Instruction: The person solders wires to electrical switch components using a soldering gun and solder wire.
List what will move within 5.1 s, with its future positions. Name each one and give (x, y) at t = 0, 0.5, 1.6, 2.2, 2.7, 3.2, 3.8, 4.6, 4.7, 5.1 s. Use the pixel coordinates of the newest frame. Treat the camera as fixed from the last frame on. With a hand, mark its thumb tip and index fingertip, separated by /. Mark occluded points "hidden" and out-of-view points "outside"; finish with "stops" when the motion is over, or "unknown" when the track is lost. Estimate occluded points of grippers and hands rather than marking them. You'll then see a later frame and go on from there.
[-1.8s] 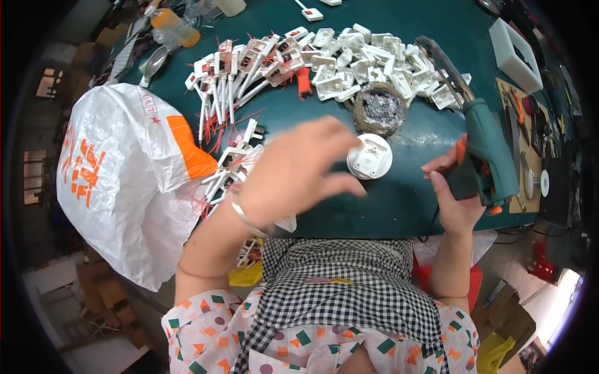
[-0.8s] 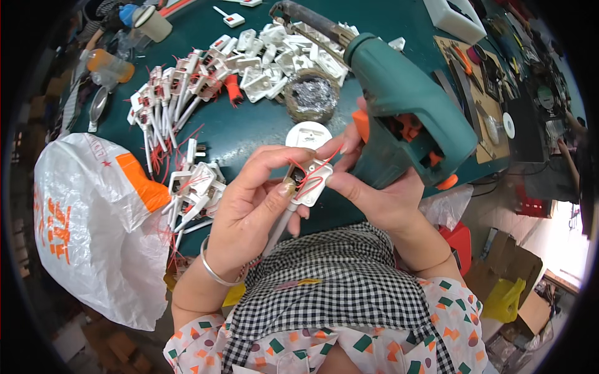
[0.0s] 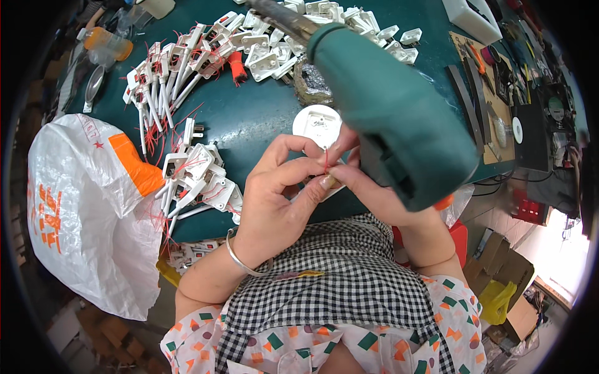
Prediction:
green soldering gun: (384, 108) (396, 102) (474, 184) (447, 201) (434, 206) (442, 209) (435, 214) (465, 197) stops
white switch housing with stem and red wires: (316, 182) (301, 159) (278, 143) (293, 139) stops
left hand: (328, 181)/(333, 166) (308, 165)/(314, 155) (283, 129)/(279, 131) (308, 127)/(303, 127) (308, 131)/(303, 130) (310, 129)/(305, 127) (309, 127)/(305, 126) unknown
right hand: (339, 172)/(337, 134) (328, 175)/(340, 119) (430, 223)/(446, 166) (402, 244)/(412, 200) (392, 232)/(399, 215) (397, 237)/(408, 224) (400, 239)/(408, 227) (410, 242)/(419, 192) (409, 237)/(428, 188) (413, 239)/(426, 188)

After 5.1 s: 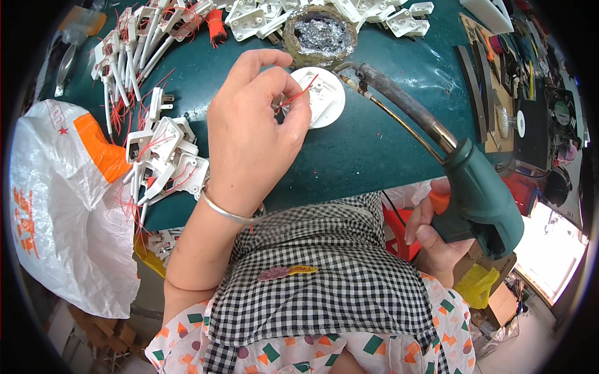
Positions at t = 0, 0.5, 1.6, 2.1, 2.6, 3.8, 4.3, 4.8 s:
green soldering gun: (477, 190) (486, 192) (470, 182) (476, 180) (473, 178) (473, 179) (476, 177) (496, 171)
left hand: (299, 96)/(291, 96) (319, 101)/(311, 95) (306, 101)/(302, 102) stops
right hand: (416, 232)/(432, 174) (428, 232)/(447, 180) (425, 231)/(449, 173) (434, 225)/(455, 171) (432, 225)/(457, 168) (429, 224)/(453, 171) (431, 224)/(456, 175) (448, 218)/(466, 166)

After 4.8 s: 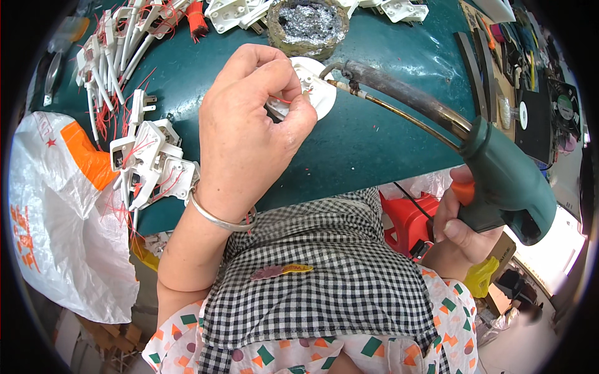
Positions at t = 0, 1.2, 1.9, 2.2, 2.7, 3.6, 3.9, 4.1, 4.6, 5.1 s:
green soldering gun: (503, 170) outside (521, 79) (453, 41) (451, 76) (480, 94) (479, 93) (487, 98) (484, 103) (454, 92)
white switch housing with stem and red wires: (275, 108) (259, 114) (111, 181) hidden hidden hidden hidden hidden hidden hidden
white switch housing with stem and red wires: hidden hidden hidden hidden hidden hidden (75, 46) (75, 46) (108, 34) (301, 168)
white plastic plug base: (307, 86) (307, 86) (141, 162) (140, 157) hidden hidden hidden hidden hidden hidden
white plastic plug base: hidden (419, 21) (438, 83) (337, 93) (286, 88) (300, 93) (306, 82) (303, 88) stops
left hand: (297, 96)/(289, 97) (277, 110)/(279, 94) (128, 189)/(110, 145) (171, 180)/(131, 139) (264, 72)/(281, 57) (274, 82)/(302, 55) (319, 104)/(325, 61) (304, 91)/(305, 39) (126, 51)/(105, 28) (269, 181)/(285, 104)
right hand: (450, 219)/(471, 162) (433, 13)/outside (461, 85)/(490, 57) (369, 83)/(385, 61) (370, 111)/(399, 89) (390, 120)/(425, 86) (389, 123)/(438, 71) (398, 122)/(447, 73) (392, 134)/(445, 79) (320, 183)/(382, 67)

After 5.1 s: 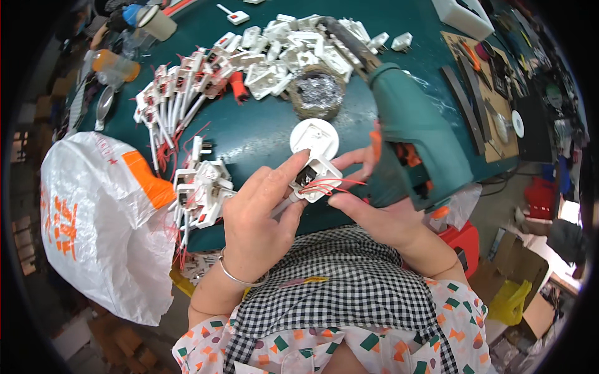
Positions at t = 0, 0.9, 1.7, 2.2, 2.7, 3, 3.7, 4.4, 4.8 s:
green soldering gun: (412, 126) (410, 135) (406, 128) (401, 148) (453, 168) (461, 201) (441, 216) (439, 214) (447, 216)
white switch housing with stem and red wires: (311, 181) (301, 196) (302, 193) (307, 198) (291, 168) (290, 171) (299, 162) (296, 163) (293, 160)
left hand: (298, 204)/(305, 152) (328, 195)/(325, 188) (326, 202)/(329, 193) (329, 198)/(326, 194) (302, 144)/(300, 143) (290, 141)/(288, 135) (306, 144)/(303, 142) (306, 144)/(304, 143) (310, 147)/(305, 148)
right hand: (332, 204)/(357, 123) (343, 194)/(356, 134) (338, 188)/(358, 127) (337, 191)/(342, 157) (388, 201)/(414, 153) (406, 241)/(429, 186) (391, 254)/(401, 210) (393, 248)/(397, 216) (398, 245)/(403, 217)

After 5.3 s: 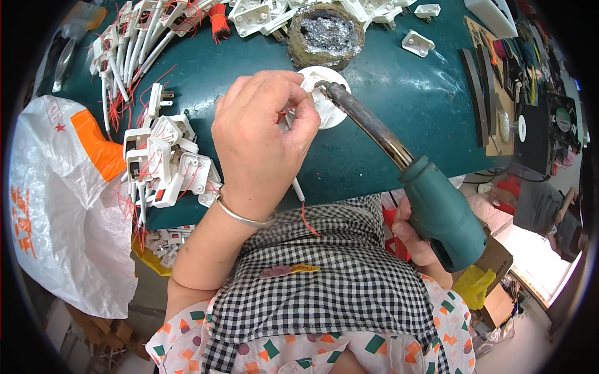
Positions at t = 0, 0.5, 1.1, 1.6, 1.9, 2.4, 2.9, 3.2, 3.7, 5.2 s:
green soldering gun: (438, 206) (440, 207) (486, 189) (451, 91) (482, 102) (481, 186) (463, 185) stops
white switch housing with stem and red wires: (287, 122) (289, 122) (289, 121) (287, 124) (279, 126) (296, 130) (293, 117) (292, 116) (293, 116) hidden
left hand: (299, 98)/(297, 99) (299, 97)/(297, 100) (304, 104)/(301, 104) (299, 104)/(296, 102) (281, 105)/(277, 85) (315, 98)/(312, 95) (312, 95)/(307, 91) (310, 94)/(307, 90) (312, 100)/(309, 98) unknown
right hand: (404, 214)/(401, 197) (396, 228)/(409, 204) (423, 229)/(440, 162) (425, 139)/(414, 98) (453, 149)/(442, 103) (445, 232)/(453, 172) (418, 231)/(436, 185) (420, 229)/(440, 180) (420, 225)/(440, 186) (419, 229)/(452, 171)

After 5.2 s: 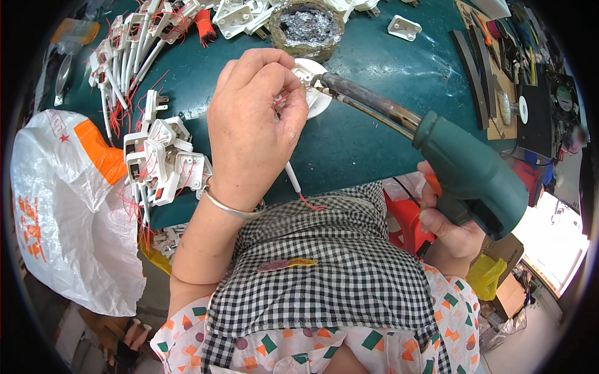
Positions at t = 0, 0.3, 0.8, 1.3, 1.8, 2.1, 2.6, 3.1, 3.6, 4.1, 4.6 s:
green soldering gun: (465, 166) (503, 158) (530, 125) outside (385, 6) (422, 16) (464, 49) (320, 33) (442, 71) (473, 97) (506, 126)
white switch housing with stem and red wires: hidden (279, 111) (276, 112) (274, 113) (265, 114) (275, 131) (83, 211) (111, 171) (111, 171) (111, 171) hidden
white plastic plug base: (306, 85) (306, 85) (306, 85) (306, 85) (306, 85) (299, 91) (96, 195) hidden hidden hidden hidden
white plastic plug base: (404, 28) (404, 28) (404, 28) (405, 29) (403, 41) (402, 49) (379, 88) (304, 101) (290, 94) (289, 95) (302, 93)
right hand: (417, 217)/(448, 154) (452, 214)/(466, 141) (464, 150)/(491, 92) (418, 26)/(453, 6) (404, 41)/(411, 4) (420, 41)/(438, 12) (392, 72)/(413, 43) (328, 80)/(335, 34) (388, 100)/(412, 70) (411, 128)/(439, 99) (441, 144)/(478, 100)

